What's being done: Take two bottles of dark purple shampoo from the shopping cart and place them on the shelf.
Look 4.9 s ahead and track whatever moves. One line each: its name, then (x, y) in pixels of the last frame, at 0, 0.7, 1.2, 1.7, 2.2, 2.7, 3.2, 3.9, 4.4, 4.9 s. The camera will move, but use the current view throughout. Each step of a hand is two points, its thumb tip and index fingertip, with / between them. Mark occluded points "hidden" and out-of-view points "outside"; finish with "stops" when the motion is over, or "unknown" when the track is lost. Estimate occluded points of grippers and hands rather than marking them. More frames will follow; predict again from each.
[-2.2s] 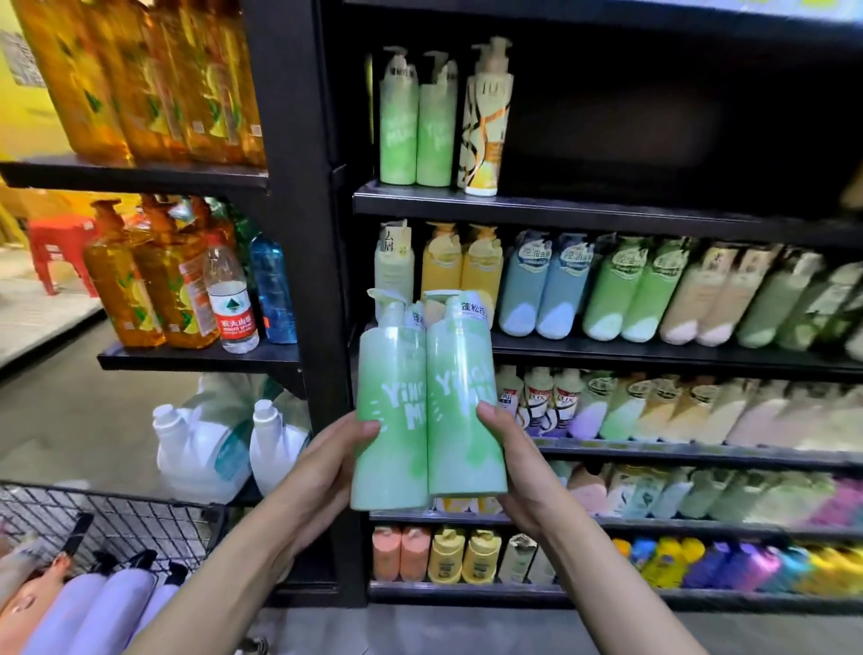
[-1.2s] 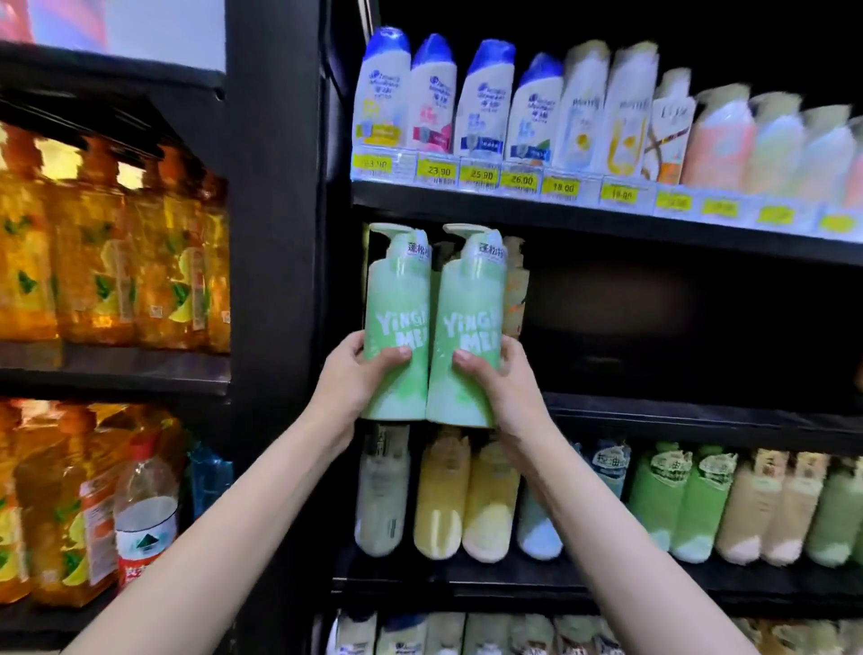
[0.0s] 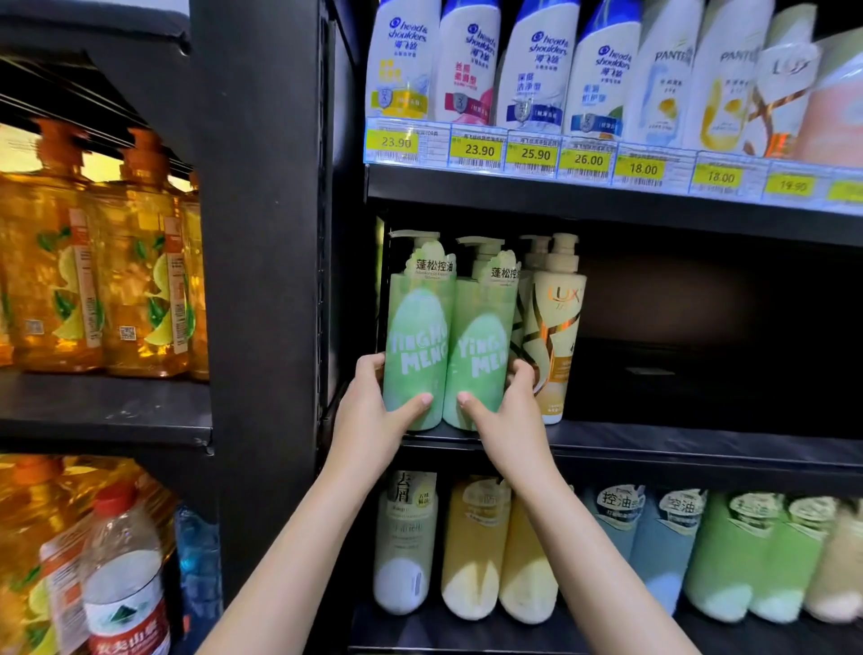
left hand: (428, 397)/(394, 358) (428, 394)/(386, 362) (424, 423)/(401, 392) outside unknown
right hand: (463, 395)/(505, 359) (456, 384)/(511, 371) (479, 409)/(519, 374) outside unknown

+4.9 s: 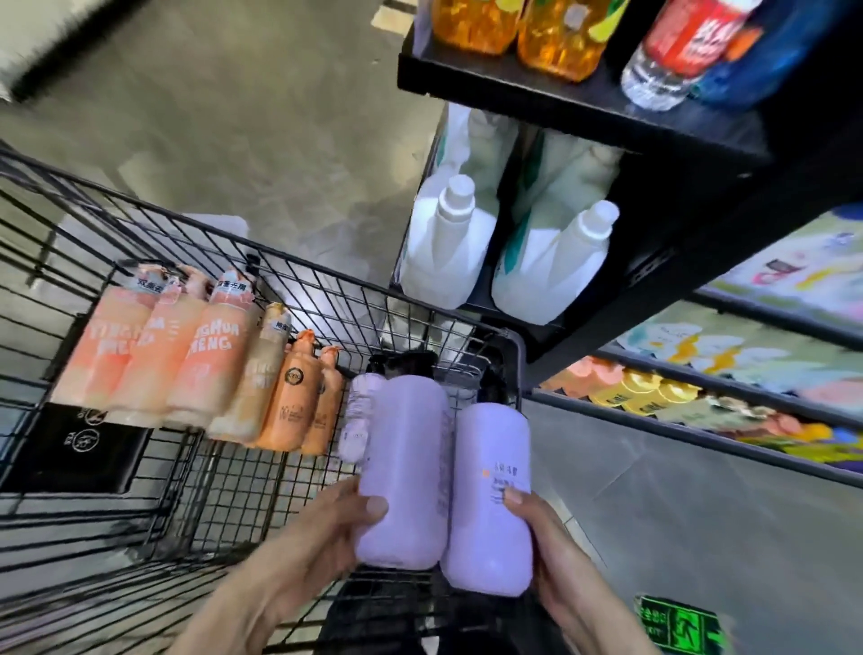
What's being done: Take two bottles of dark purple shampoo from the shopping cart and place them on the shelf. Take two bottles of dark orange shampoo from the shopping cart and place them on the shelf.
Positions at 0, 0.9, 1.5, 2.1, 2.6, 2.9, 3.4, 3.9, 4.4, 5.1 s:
purple pump bottle: (406, 470) outside outside hidden hidden hidden outside outside outside outside
purple pump bottle: (489, 496) outside outside hidden hidden hidden outside outside outside outside
left hand: (394, 549)/(417, 497) outside outside unknown

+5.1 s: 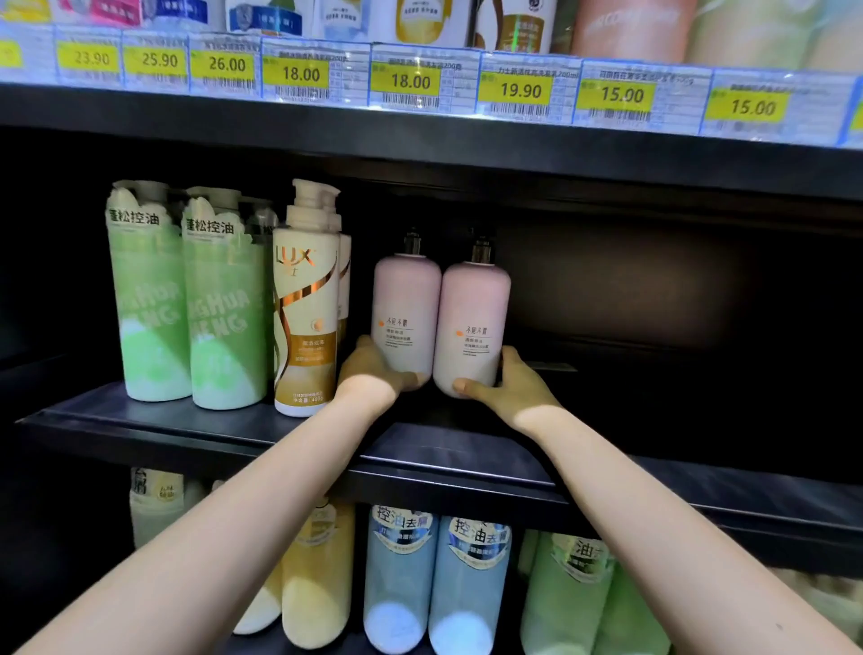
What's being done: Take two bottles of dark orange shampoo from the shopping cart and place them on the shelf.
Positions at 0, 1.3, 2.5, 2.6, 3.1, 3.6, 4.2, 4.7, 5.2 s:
purple pump bottle: (405, 320) hidden hidden hidden hidden hidden hidden (381, 308) (381, 308)
purple pump bottle: (471, 328) hidden hidden hidden hidden hidden hidden (469, 302) (469, 302)

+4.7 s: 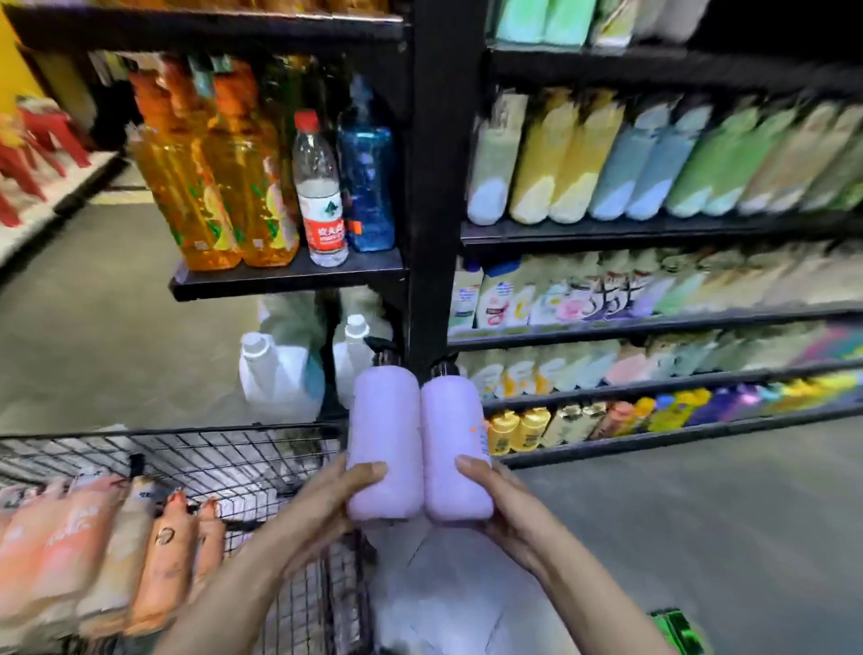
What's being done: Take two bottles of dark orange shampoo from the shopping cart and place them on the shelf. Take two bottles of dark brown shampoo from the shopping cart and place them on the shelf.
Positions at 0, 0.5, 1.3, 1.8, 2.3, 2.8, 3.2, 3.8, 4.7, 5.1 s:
purple pump bottle: (384, 442) (675, 345) (760, 16) outside outside outside outside outside outside outside
purple pump bottle: (456, 447) (747, 361) (806, 49) outside outside outside outside outside outside outside
left hand: (395, 493)/(396, 464) (704, 373)/(647, 362) (782, 34)/(741, 33) outside (731, 4)/(670, 2) (720, 23)/outside (710, 22)/outside (702, 26)/(663, 0) (695, 28)/outside (609, 226)/(570, 188)
right hand: (453, 471)/(446, 459) (752, 387)/(701, 362) (799, 66)/(766, 72) (771, 6)/outside (728, 30)/outside (726, 41)/(739, 5) (730, 36)/(730, 2) (725, 34)/(726, 2) (726, 33)/(730, 13) (665, 190)/(616, 165)

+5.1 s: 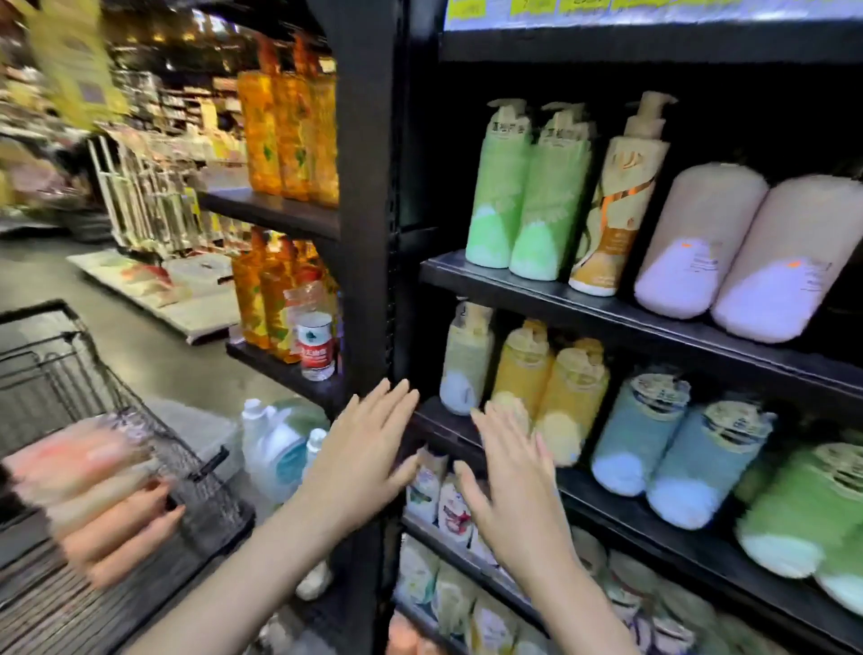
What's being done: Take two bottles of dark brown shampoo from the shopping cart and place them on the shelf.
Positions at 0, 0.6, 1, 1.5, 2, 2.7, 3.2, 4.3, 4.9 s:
peach-orange pump bottle: hidden (43, 450) (43, 450) (43, 450) (43, 450) (60, 446) (60, 446) (50, 511) outside
peach-orange pump bottle: hidden (85, 468) (85, 468) (85, 468) (85, 468) (83, 469) (60, 480) (58, 545) outside
left hand: (417, 468)/(408, 406) outside outside outside outside/(4, 452) (30, 457)/(33, 443) (33, 464)/(33, 448) (19, 517)/(54, 508) outside
right hand: (460, 460)/(470, 407) outside/(8, 645) outside outside/(11, 512) (18, 450)/(73, 468) (56, 474)/(83, 482) (40, 482)/(63, 493) (22, 546)/(53, 561) outside

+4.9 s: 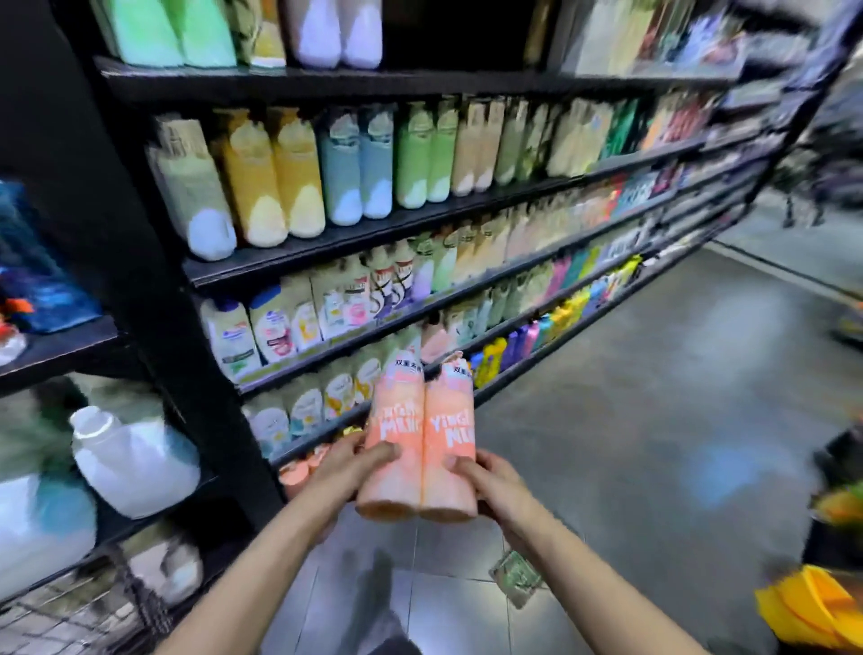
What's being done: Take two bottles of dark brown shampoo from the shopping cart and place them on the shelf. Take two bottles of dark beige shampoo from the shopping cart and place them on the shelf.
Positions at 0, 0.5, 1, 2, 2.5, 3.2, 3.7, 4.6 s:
peach-orange pump bottle: (394, 443) (451, 217) (455, 46) (422, 10) (388, 6) outside stops
peach-orange pump bottle: (449, 443) (491, 222) (488, 52) (446, 18) (418, 12) (397, 8) stops
left hand: (404, 460)/(403, 449) (469, 228)/(452, 229) (468, 63)/(454, 61) (434, 43)/(407, 35) (395, 34)/(364, 24) (383, 55)/(350, 42) (380, 55)/(354, 41) (401, 62)/(377, 58)
right hand: (447, 474)/(440, 466) (489, 236)/(479, 242) (488, 71)/(478, 69) (445, 56)/(441, 25) (420, 49)/(417, 19) (401, 48)/(396, 25) (397, 48)/(398, 33) (409, 54)/(415, 46)

